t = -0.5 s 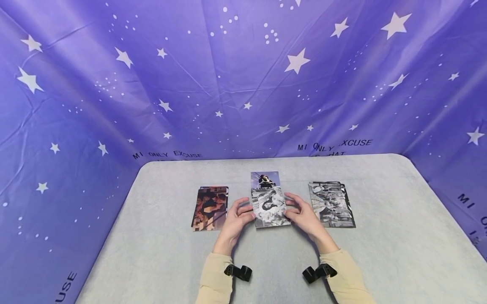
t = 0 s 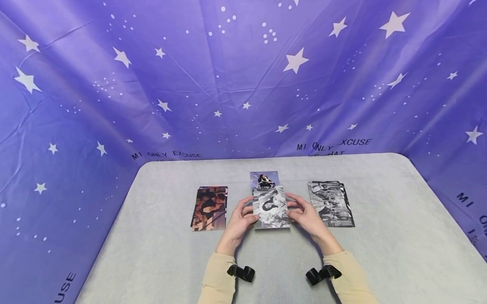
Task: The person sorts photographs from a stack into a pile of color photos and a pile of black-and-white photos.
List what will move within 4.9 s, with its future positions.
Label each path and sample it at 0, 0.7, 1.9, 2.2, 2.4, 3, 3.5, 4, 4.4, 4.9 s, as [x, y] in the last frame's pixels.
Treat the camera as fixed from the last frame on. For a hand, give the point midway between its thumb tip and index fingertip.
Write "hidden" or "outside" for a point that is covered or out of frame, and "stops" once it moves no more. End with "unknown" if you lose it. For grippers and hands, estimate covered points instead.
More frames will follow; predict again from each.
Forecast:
black-and-white photo of a dark-haired person: [271, 208] [283, 204] [313, 210] [320, 208] [325, 207] [331, 207] stops
left hand: [260, 208] [271, 206] [301, 210] [308, 209] [312, 207] [320, 208] [320, 210] [312, 213] [299, 210] [285, 205]
right hand: [291, 205] [301, 203] [332, 207] [340, 205] [343, 204] [350, 205] [352, 205] [351, 204] [353, 201] [339, 198]

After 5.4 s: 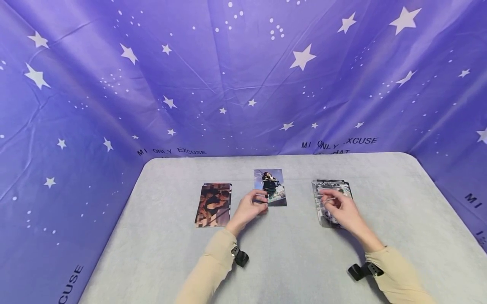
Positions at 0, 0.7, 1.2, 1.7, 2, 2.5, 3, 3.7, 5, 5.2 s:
color photo of a figure in black against blue sky: [269, 187] [269, 187] [269, 187] [270, 189] [268, 191] [265, 193] [261, 197] [252, 202] [227, 207] [223, 209]
left hand: [270, 201] [253, 194] [255, 189] [254, 191] [254, 194] [252, 197] [250, 201] [241, 206] [214, 211] [210, 213]
right hand: [326, 199] [298, 194] [291, 189] [292, 191] [291, 193] [285, 196] [280, 197] [270, 201] [243, 210] [239, 213]

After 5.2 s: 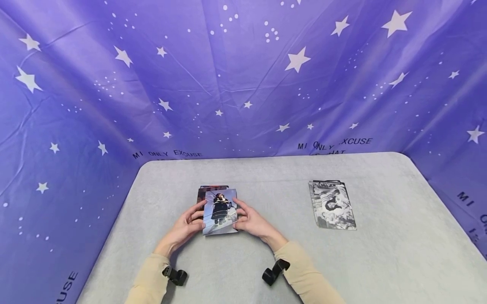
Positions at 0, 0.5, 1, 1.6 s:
left hand: [207, 215] [201, 214] [199, 215] [194, 213]
right hand: [236, 214] [227, 212] stops

